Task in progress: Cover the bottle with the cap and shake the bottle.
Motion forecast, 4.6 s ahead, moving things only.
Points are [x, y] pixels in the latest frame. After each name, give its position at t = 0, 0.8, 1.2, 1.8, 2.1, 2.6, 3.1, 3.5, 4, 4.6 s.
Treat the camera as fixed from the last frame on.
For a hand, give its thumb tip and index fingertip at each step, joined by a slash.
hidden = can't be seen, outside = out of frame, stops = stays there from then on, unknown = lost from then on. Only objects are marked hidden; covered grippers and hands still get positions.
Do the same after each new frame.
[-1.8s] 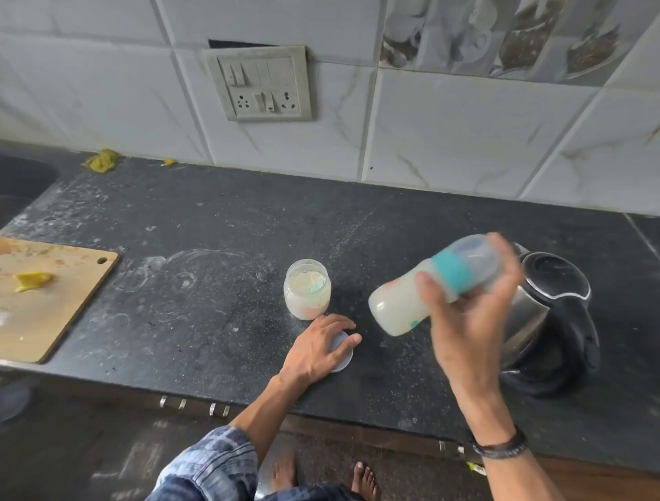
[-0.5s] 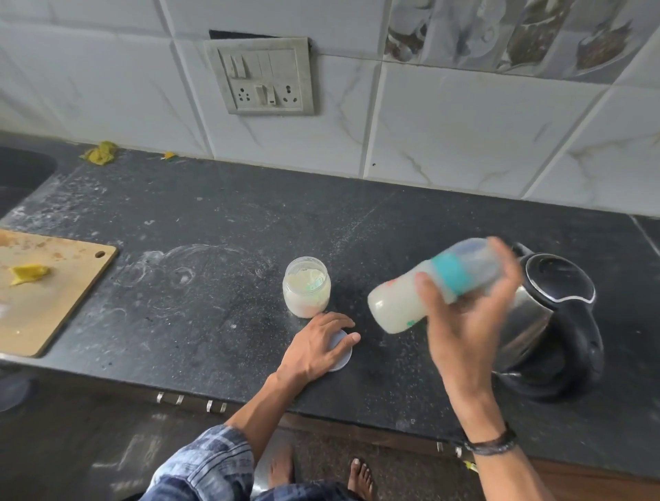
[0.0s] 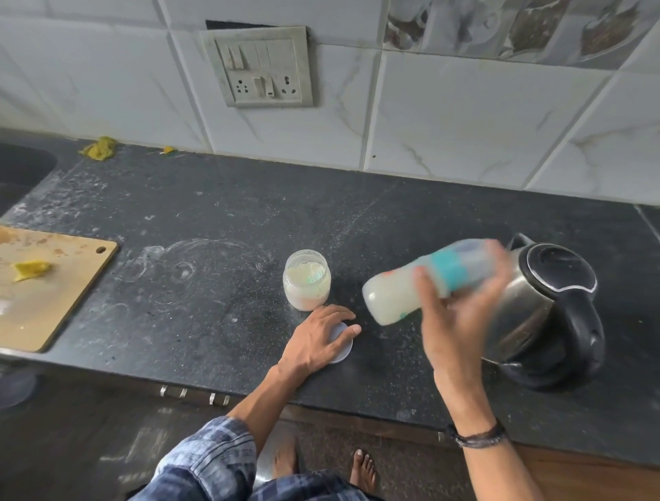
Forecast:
baby bottle with teal collar and clear cap: [429, 281] [430, 280] [465, 273] [423, 289] [418, 290] [449, 279] [432, 294] [444, 284] [410, 302] [413, 304]
right hand: [414, 271]/[472, 243] [416, 268]/[478, 233] [450, 261]/[527, 242] [410, 277]/[475, 240] [406, 280]/[467, 240] [432, 270]/[499, 245] [422, 282]/[486, 248] [428, 281]/[499, 252] [399, 293]/[455, 250] [403, 293]/[457, 252]

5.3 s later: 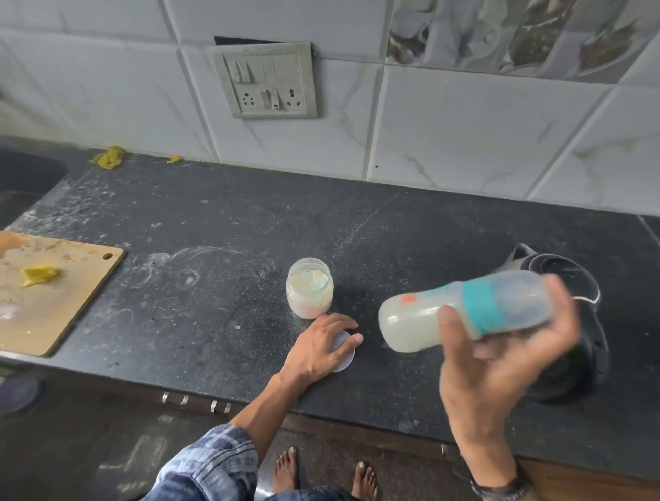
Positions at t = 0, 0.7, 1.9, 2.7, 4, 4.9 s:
baby bottle with teal collar and clear cap: [462, 312] [473, 296] [425, 294] [492, 279] [391, 301] [421, 275]
right hand: [455, 308]/[540, 275] [458, 289]/[544, 272] [413, 284]/[479, 248] [472, 273]/[563, 265] [369, 309]/[408, 262] [390, 283]/[462, 220]

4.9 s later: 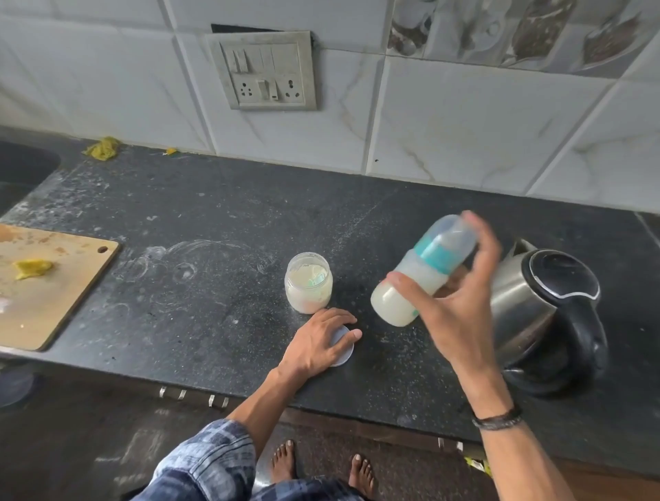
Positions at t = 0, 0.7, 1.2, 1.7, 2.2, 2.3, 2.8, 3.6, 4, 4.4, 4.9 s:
baby bottle with teal collar and clear cap: [423, 271] [426, 273] [442, 251] [430, 270] [465, 260] [400, 285] [460, 264] [402, 283] [401, 293] [424, 283] [411, 280]
right hand: [392, 278]/[466, 216] [396, 271]/[477, 216] [408, 246]/[490, 207] [405, 264]/[474, 215] [433, 253]/[519, 226] [379, 278]/[448, 225] [433, 255]/[519, 228] [383, 271]/[449, 226] [377, 285]/[440, 234] [402, 273]/[473, 233] [384, 282]/[447, 238]

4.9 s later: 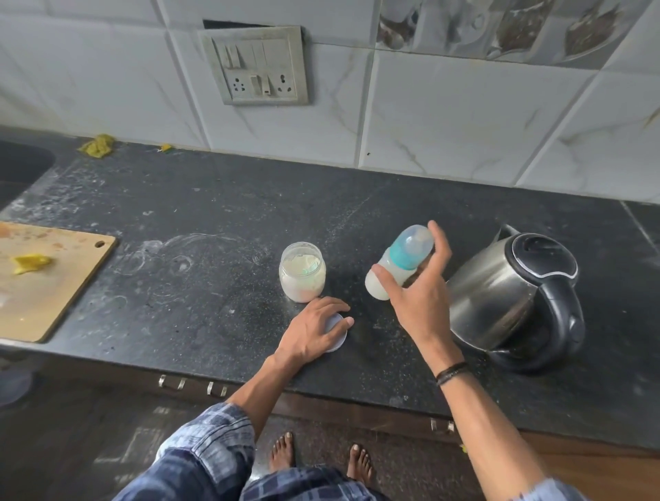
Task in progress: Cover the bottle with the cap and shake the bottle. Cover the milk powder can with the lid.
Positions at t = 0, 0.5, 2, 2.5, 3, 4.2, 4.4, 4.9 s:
baby bottle with teal collar and clear cap: [398, 262] [381, 281] stops
round pale lavender lid: [333, 333] [333, 333] [329, 315] [322, 266] [301, 253] [297, 256] stops
left hand: [350, 317]/[348, 309] [351, 319]/[348, 309] [293, 299]/[261, 253] [305, 302]/[281, 252] [312, 287]/[295, 247] stops
right hand: [374, 267]/[432, 223] [362, 294]/[393, 247] [316, 336]/[332, 290] [309, 286]/[326, 241] [294, 273]/[299, 231] [292, 271]/[297, 227] [292, 272]/[289, 235] [280, 273]/[294, 238]

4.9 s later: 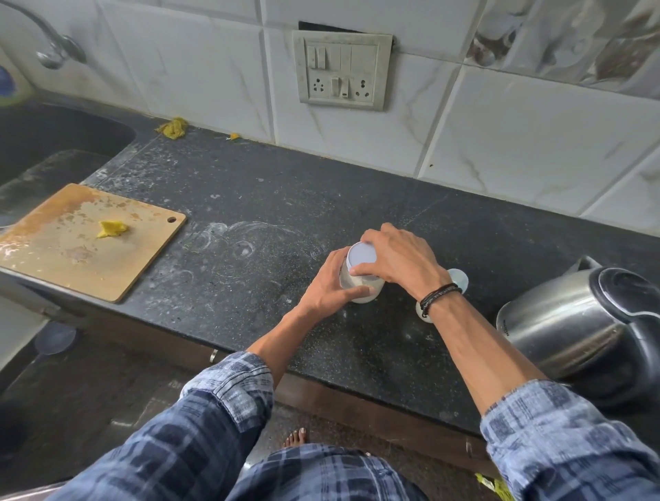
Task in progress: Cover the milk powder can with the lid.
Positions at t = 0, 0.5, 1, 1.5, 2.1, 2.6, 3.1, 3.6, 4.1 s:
right hand: [349, 271]/[364, 239] [342, 277]/[364, 237] [356, 278]/[357, 238] [353, 275]/[369, 240] [361, 284]/[352, 242] [351, 276]/[362, 240] [347, 282]/[359, 243] [344, 270]/[367, 238] [345, 268]/[365, 240]

